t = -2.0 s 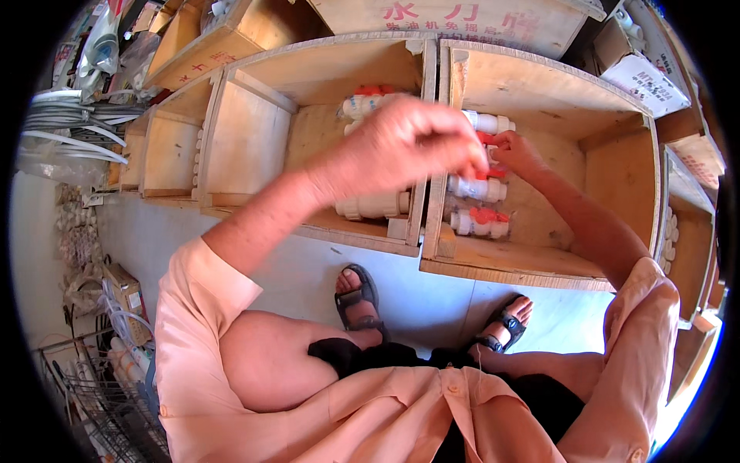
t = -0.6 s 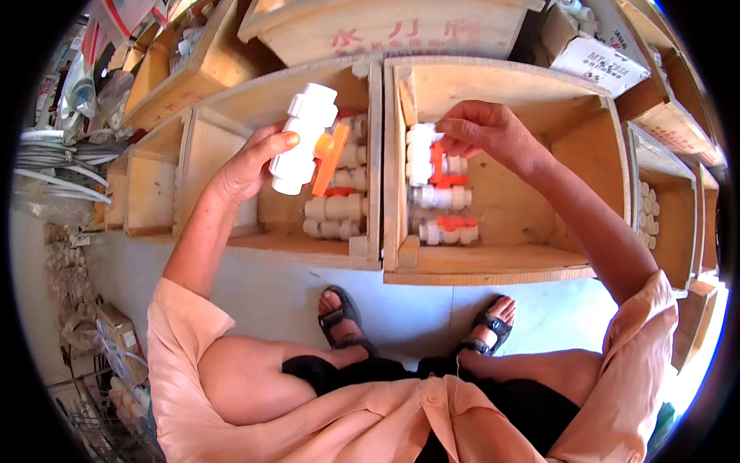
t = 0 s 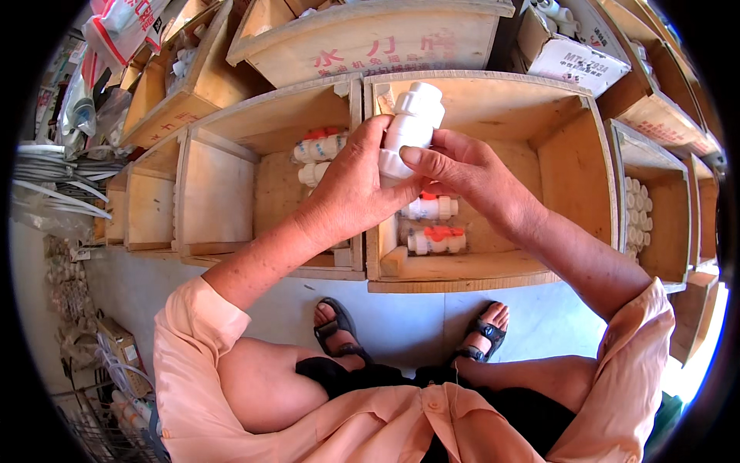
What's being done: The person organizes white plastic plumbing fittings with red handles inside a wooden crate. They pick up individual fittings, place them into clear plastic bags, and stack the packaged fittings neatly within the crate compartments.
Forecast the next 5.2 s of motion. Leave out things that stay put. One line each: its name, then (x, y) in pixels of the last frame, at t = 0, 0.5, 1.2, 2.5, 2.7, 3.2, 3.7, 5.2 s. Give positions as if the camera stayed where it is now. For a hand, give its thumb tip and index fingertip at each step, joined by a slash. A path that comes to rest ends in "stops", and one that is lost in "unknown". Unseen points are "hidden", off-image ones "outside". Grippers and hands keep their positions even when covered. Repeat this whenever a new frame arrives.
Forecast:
white valve with red handle: (407, 168) (407, 168) (407, 168) (407, 168) (407, 168) (407, 168) (407, 169) (422, 152)
white valve with red handle: (410, 131) (468, 161) (447, 160) (446, 158) (448, 161) (481, 185) stops
left hand: (423, 180)/(399, 131) (428, 246)/(437, 219) (422, 257)/(427, 242) stops
right hand: (410, 155)/(407, 155) (455, 163)/(458, 165) (442, 165)/(448, 164) (441, 175)/(451, 165) (448, 179)/(454, 170) (481, 201)/(488, 192) (444, 174)/(433, 161) (437, 160)/(434, 137)

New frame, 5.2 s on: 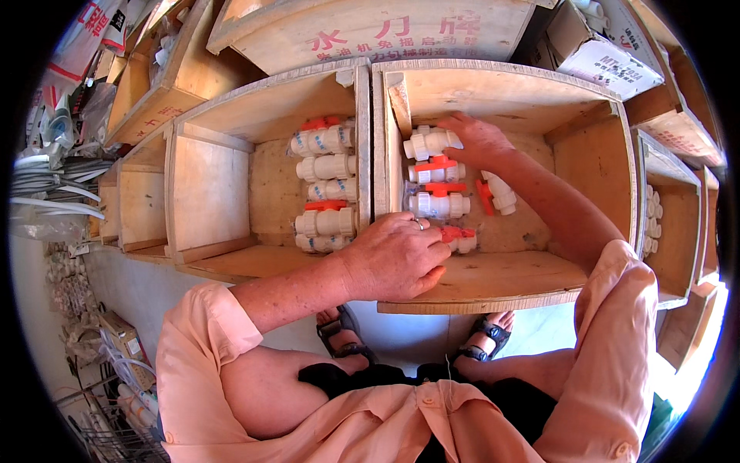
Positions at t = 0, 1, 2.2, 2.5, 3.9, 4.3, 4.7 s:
white valve with red handle: (497, 192) (497, 192) (453, 199) (446, 197) (443, 203) stops
white valve with red handle: (326, 220) (326, 220) (326, 220) (326, 220) (338, 220) (339, 213) (315, 197)
left hand: (436, 271)/(438, 257) (433, 268)/(439, 256) (433, 266)/(438, 254) (433, 266)/(437, 254) (325, 235)/(324, 206) (326, 233)/(326, 203) (306, 195)/(308, 199)
right hand: (449, 154)/(445, 128) (471, 146)/(472, 124) (461, 176)/(459, 190) (451, 182)/(460, 201) (468, 206)/(483, 210) (475, 216)/(490, 219) (473, 216)/(490, 217)

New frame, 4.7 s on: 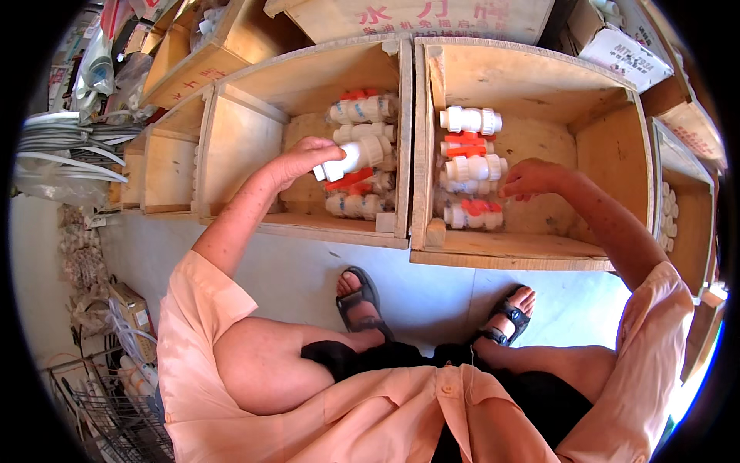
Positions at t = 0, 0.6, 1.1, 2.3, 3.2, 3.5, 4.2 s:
white valve with red handle: (353, 159) (332, 128) (458, 157) (475, 218) stops
left hand: (344, 156)/(344, 162) (305, 117)/(332, 125) (447, 176)/(444, 154) (451, 180)/(471, 169) (365, 106)/(375, 101) (341, 119)/(340, 101) (358, 123)/(368, 94)
right hand: (501, 193)/(517, 198) (467, 145)/(483, 151) (475, 186)/(474, 155) (494, 227)/(486, 206) (499, 209)/(496, 206) stops

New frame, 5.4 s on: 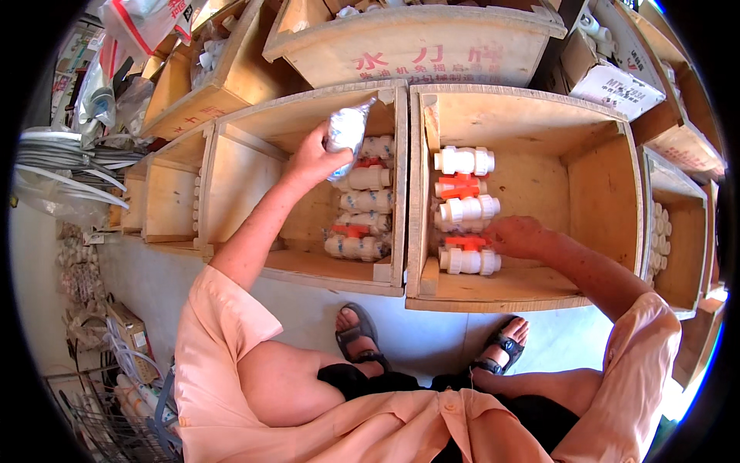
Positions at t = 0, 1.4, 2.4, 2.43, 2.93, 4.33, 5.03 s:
bagged white valve with red handle: (346, 137) (448, 162) (436, 143) (439, 145) (472, 171) (465, 189) (467, 191)
left hand: (351, 150)/(347, 131) (410, 156)/(413, 141) (407, 154)/(409, 141) (409, 156)/(411, 141) (430, 226)/(443, 214) (353, 188)/(359, 167) (357, 195)/(360, 166)
right hand: (495, 245)/(493, 240) (461, 167)/(435, 155) (456, 169)/(440, 142) (456, 168)/(442, 139) (491, 193)/(485, 157) (492, 202)/(487, 168) (495, 198)/(490, 165)

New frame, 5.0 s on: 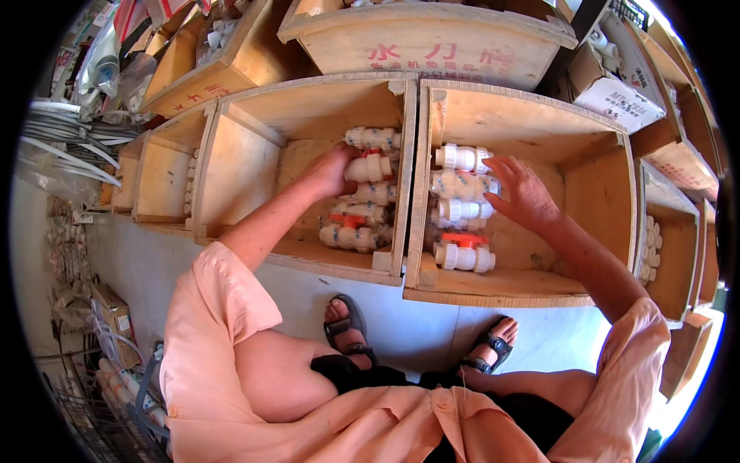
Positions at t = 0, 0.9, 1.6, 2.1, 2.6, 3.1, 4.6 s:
white valve with red handle: (368, 168) (389, 160) (486, 132) (466, 152) stops
bagged white valve with red handle: (372, 193) (372, 193) (372, 193) (372, 193) (372, 193) (373, 191) (355, 219)
left hand: (354, 185)/(358, 156) (377, 170)/(396, 154) (416, 172)/(425, 147) (411, 181)/(429, 149) (403, 156)/(417, 137) (352, 204)/(360, 179) (342, 221)/(344, 209)
right hand: (492, 195)/(490, 164) (430, 171)/(418, 128) (498, 146)/(502, 127) (474, 164)/(478, 140) (476, 166)/(483, 138) (500, 166)/(506, 140) (492, 170)/(491, 144)

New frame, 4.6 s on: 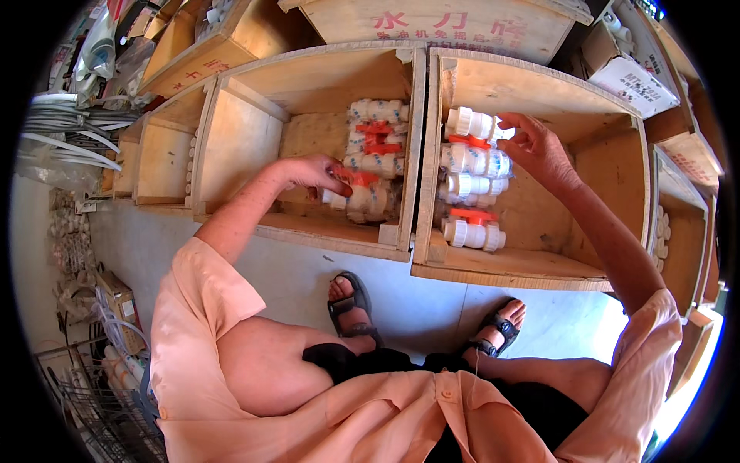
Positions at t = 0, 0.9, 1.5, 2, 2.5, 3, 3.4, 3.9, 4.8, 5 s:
bagged white valve with red handle: (361, 194) (416, 182) (485, 210) (469, 226) (467, 215) (467, 212) (467, 209) (472, 206) (479, 210) (479, 210)
bagged white valve with red handle: (378, 112) (378, 112) (378, 112) (378, 112) (378, 112) (383, 111) (390, 112) (387, 118) (358, 103) (371, 98)
left hand: (347, 196)/(349, 184) (388, 167)/(406, 152) (441, 152)/(439, 151) (435, 155)/(438, 154) (371, 131)/(370, 136) (361, 130)/(364, 104) (372, 128)/(375, 101) (378, 138)/(365, 113) (354, 116)/(340, 100) (363, 114)/(353, 85)
right hand: (504, 145)/(503, 119) (440, 202)/(429, 135) (504, 237)/(494, 184) (485, 247)/(470, 206) (490, 230)/(470, 201) (486, 228)/(468, 197) (484, 225)/(467, 198) (490, 212)/(478, 189) (487, 176)/(482, 162) (484, 145)/(481, 109)

